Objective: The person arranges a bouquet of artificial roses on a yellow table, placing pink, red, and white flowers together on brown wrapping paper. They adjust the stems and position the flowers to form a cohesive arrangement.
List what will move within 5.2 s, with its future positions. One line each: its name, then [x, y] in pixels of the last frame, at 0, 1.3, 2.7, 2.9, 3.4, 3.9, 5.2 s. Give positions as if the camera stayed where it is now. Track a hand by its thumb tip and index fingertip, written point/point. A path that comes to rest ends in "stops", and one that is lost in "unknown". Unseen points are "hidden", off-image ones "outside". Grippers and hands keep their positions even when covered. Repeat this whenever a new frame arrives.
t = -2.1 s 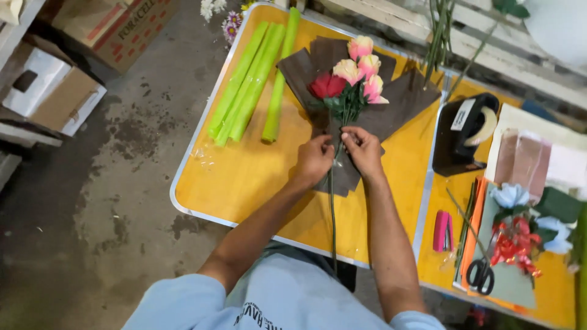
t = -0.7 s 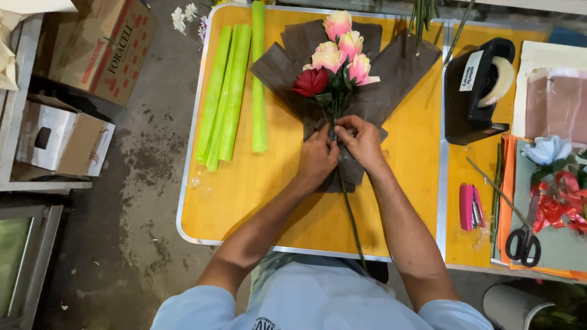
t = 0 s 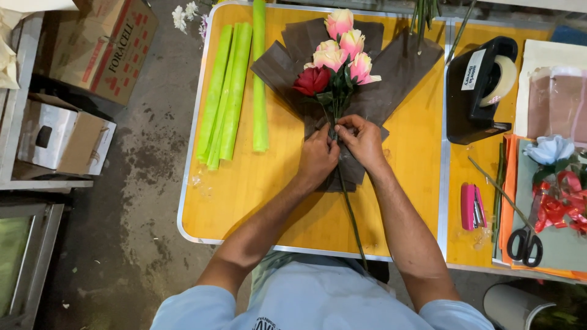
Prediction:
red rose with long stem: [322, 104] [317, 97] [318, 97] [317, 98] [319, 97] [314, 82] [375, 100]
left hand: [334, 142]/[329, 123] [326, 134]/[322, 116] [329, 133]/[326, 119] [329, 133]/[325, 119] [330, 133]/[326, 119] [322, 117]/[321, 100] [351, 137]/[337, 123]
right hand: [335, 127]/[338, 123] [339, 127]/[340, 121] [337, 127]/[337, 122] [337, 127]/[337, 122] [337, 127]/[339, 123] [337, 127]/[338, 124] [365, 113]/[366, 110]

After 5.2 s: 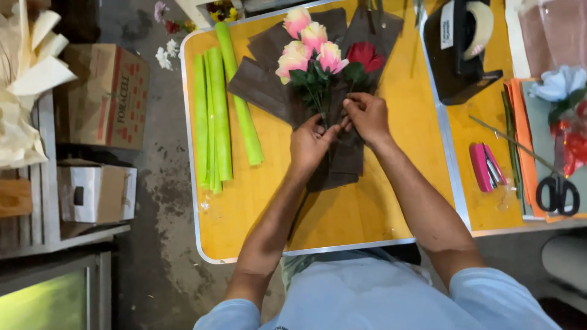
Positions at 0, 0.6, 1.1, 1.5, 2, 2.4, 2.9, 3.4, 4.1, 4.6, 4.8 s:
red rose with long stem: [353, 84] [335, 92] [331, 90] [332, 85] [322, 90] [318, 92] [329, 88] [329, 88] [326, 87] [338, 90] [356, 91]
white rose with long stem: [418, 11] [418, 11] [418, 11] [418, 11] outside [362, 12] [419, 22] [407, 29] outside outside outside
left hand: [338, 128]/[322, 117] [333, 129]/[319, 118] [331, 131]/[319, 116] [332, 132]/[320, 116] [333, 130]/[320, 123] [330, 132]/[325, 126] [335, 130]/[326, 129] [334, 132]/[326, 132] [333, 128]/[326, 129] [331, 131]/[326, 134] [343, 135]/[342, 136]
right hand: [346, 101]/[348, 97] [338, 107]/[342, 102] [329, 112]/[333, 106] [361, 72]/[362, 71] outside [380, 80]/[394, 65] [392, 127]/[401, 113] [388, 131]/[394, 117] outside [361, 122]/[359, 117] [342, 181]/[339, 169]

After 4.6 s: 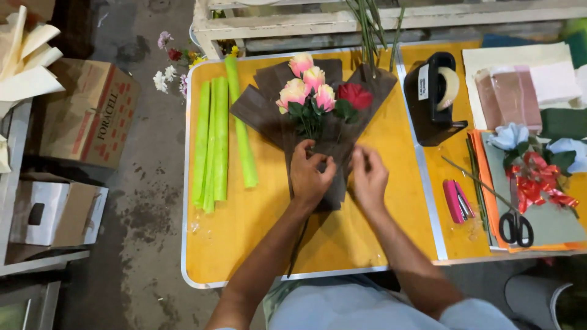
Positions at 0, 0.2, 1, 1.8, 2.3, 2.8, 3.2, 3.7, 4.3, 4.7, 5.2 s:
red rose with long stem: [343, 121] [363, 123] [491, 2] [426, 56] stops
white rose with long stem: [399, 29] [399, 29] [399, 29] outside outside [261, 6] [250, 47] [283, 120] [291, 154] stops
white rose with long stem: hidden hidden hidden hidden hidden outside [352, 55] [337, 134] [323, 145] [330, 145] [323, 144]
left hand: [329, 158]/[324, 161] [341, 162]/[340, 163] [366, 28]/[366, 34] [335, 59]/[340, 52] [329, 72]/[332, 64] [289, 90]/[295, 87] [270, 94]/[266, 85] [309, 183]/[301, 175] [314, 217]/[304, 190] [313, 215]/[305, 189] [315, 209]/[306, 188]
right hand: [357, 152]/[354, 147] [337, 205]/[334, 193] [437, 42]/[441, 36] outside [329, 14]/[326, 17] outside [355, 51]/[352, 60] [328, 169]/[329, 166] [320, 183]/[323, 175] [323, 181]/[324, 177] [316, 184]/[316, 178]

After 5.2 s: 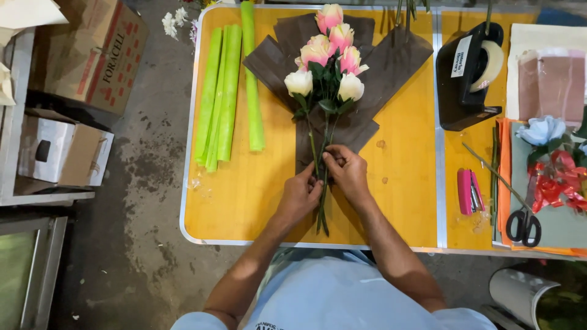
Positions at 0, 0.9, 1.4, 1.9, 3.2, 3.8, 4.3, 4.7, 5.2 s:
white rose with long stem: [306, 117] [312, 110] [316, 109] [315, 109] [313, 111] [313, 105] [313, 104] [309, 112] [306, 111]
white rose with long stem: [339, 114] [345, 107] stops
left hand: [321, 182]/[315, 158] [326, 173]/[316, 154] [328, 171]/[321, 155] [325, 173]/[319, 154] [331, 194]/[321, 175] [326, 155]/[321, 139] [325, 155]/[319, 137] [318, 162]/[318, 142] [321, 158]/[315, 139]
right hand: [326, 156]/[326, 150] [325, 149]/[334, 143] [327, 149]/[332, 143] [325, 151]/[330, 144] [323, 152]/[332, 143] [332, 147]/[330, 142] [331, 147]/[331, 141] [321, 152]/[322, 141] [323, 149]/[333, 131]

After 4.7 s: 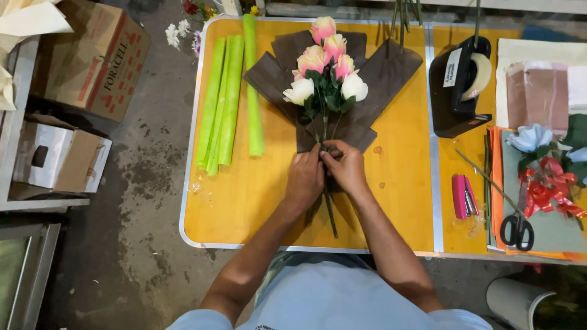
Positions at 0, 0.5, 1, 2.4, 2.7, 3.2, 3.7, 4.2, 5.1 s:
white rose with long stem: [310, 116] [307, 115] [310, 115] [310, 111] [311, 110] stops
white rose with long stem: hidden hidden hidden hidden hidden hidden outside outside [391, 81]
left hand: [319, 164]/[319, 144] [322, 161]/[315, 142] [323, 159]/[318, 142] [323, 148]/[320, 137] [327, 159]/[319, 137] [328, 159]/[319, 137] [329, 152]/[318, 132] [330, 152]/[319, 131] [328, 155]/[317, 139]
right hand: [321, 155]/[322, 145] [323, 151]/[333, 135] [327, 152]/[331, 143] [329, 150]/[328, 143] [330, 149]/[327, 144] [354, 115]/[350, 114] outside outside [397, 84]/[390, 85]

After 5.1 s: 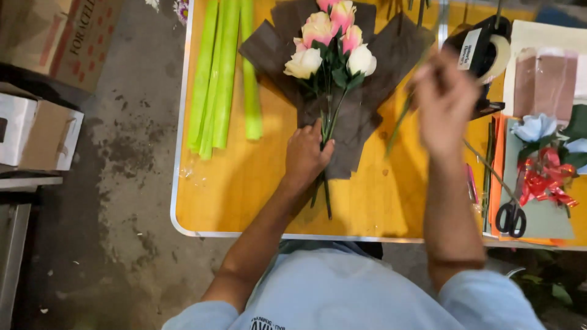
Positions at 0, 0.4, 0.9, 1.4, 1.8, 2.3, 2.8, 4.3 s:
white rose with long stem: [348, 87] [362, 67] [359, 69] [356, 71] stops
white rose with long stem: [424, 64] [339, 109] [346, 99] [335, 111] [339, 107] [335, 112] stops
left hand: [332, 141]/[320, 122] [330, 144]/[321, 120] [332, 140]/[321, 120] [329, 141]/[321, 120] [330, 140]/[321, 120] [329, 141]/[320, 121] [321, 137]/[320, 121] [327, 133]/[322, 119]
right hand: [424, 66]/[415, 68] [330, 169]/[331, 154] [342, 167]/[346, 145] [331, 170]/[333, 150] [336, 160]/[341, 141] [333, 167]/[336, 148] [332, 163]/[332, 146] [332, 145]/[336, 131]

